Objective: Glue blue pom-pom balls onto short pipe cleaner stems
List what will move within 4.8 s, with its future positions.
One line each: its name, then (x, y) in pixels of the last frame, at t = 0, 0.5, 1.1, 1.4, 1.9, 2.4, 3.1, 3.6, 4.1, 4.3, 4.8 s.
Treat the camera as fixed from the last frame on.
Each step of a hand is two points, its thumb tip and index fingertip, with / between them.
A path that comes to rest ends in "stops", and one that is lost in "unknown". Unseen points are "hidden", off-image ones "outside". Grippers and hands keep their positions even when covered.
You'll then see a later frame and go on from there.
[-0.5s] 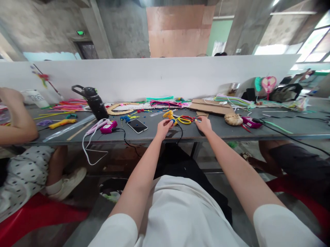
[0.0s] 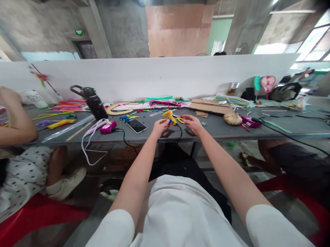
short yellow pipe cleaner stem: (180, 119) (179, 119) (179, 120) (179, 119) (179, 119) (180, 120) (175, 124) stops
left hand: (170, 119)/(169, 120) (168, 120)/(167, 123) (169, 120)/(168, 124) (168, 121)/(168, 124) (168, 120)/(168, 124) (169, 121)/(168, 124) (170, 122)/(170, 123) (172, 123)/(171, 124) stops
right hand: (184, 120)/(183, 117) (179, 125)/(179, 122) (179, 124)/(180, 124) (180, 122)/(180, 124) (181, 121)/(181, 123) (182, 119)/(182, 123) (176, 127)/(176, 125) stops

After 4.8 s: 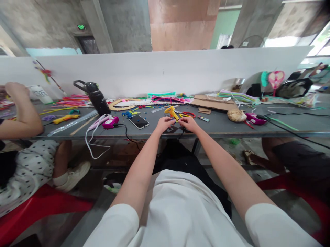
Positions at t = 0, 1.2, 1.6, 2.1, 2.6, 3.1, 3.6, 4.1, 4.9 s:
right hand: (178, 122)/(178, 123) (178, 123)/(179, 123) (178, 122)/(179, 122) (179, 123)/(179, 123) (179, 122)/(180, 121) (179, 122)/(180, 122) (175, 121)/(174, 119) (173, 123)/(172, 119) (178, 120)/(176, 118)

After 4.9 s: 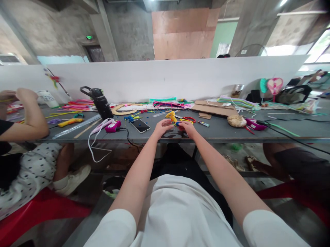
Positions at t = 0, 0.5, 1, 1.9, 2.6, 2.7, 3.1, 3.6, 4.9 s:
left hand: (174, 127)/(171, 121) (175, 127)/(174, 125) (175, 127)/(175, 127) (175, 126)/(174, 128) stops

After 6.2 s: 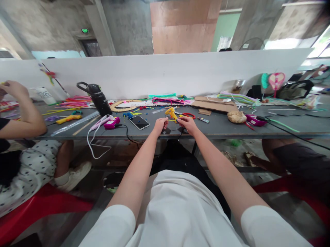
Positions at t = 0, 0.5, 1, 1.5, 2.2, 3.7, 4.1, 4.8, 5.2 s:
left hand: (168, 118)/(167, 123) (169, 119)/(168, 123) (170, 120)/(168, 124) (170, 118)/(169, 122) (165, 115)/(167, 119) (170, 118)/(170, 123) (169, 116)/(169, 123) (159, 112)/(166, 117) unknown

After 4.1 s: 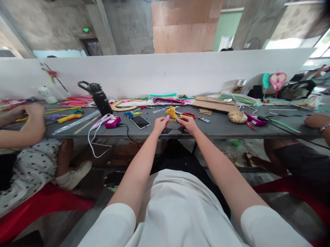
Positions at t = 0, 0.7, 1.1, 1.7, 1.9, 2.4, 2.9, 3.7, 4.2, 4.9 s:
small lighter: (205, 120) (205, 120) (205, 120) (205, 120) (205, 120) (205, 120) (205, 120) (203, 119) (187, 120) (171, 122)
short yellow pipe cleaner stem: (173, 119) (173, 119) (173, 119) (175, 121) (175, 121) (174, 120) (174, 119) (169, 117) (166, 114) (166, 114)
left hand: (169, 116)/(169, 122) (160, 111)/(167, 116) unknown
right hand: (178, 120)/(177, 120) (180, 118)/(180, 118) (179, 119)/(179, 119) (176, 121)/(176, 121) (176, 121)/(176, 121) (178, 120)/(176, 120) (180, 117)/(179, 118) (203, 120)/(205, 119) (186, 115)/(184, 119) (170, 116)/(170, 119)

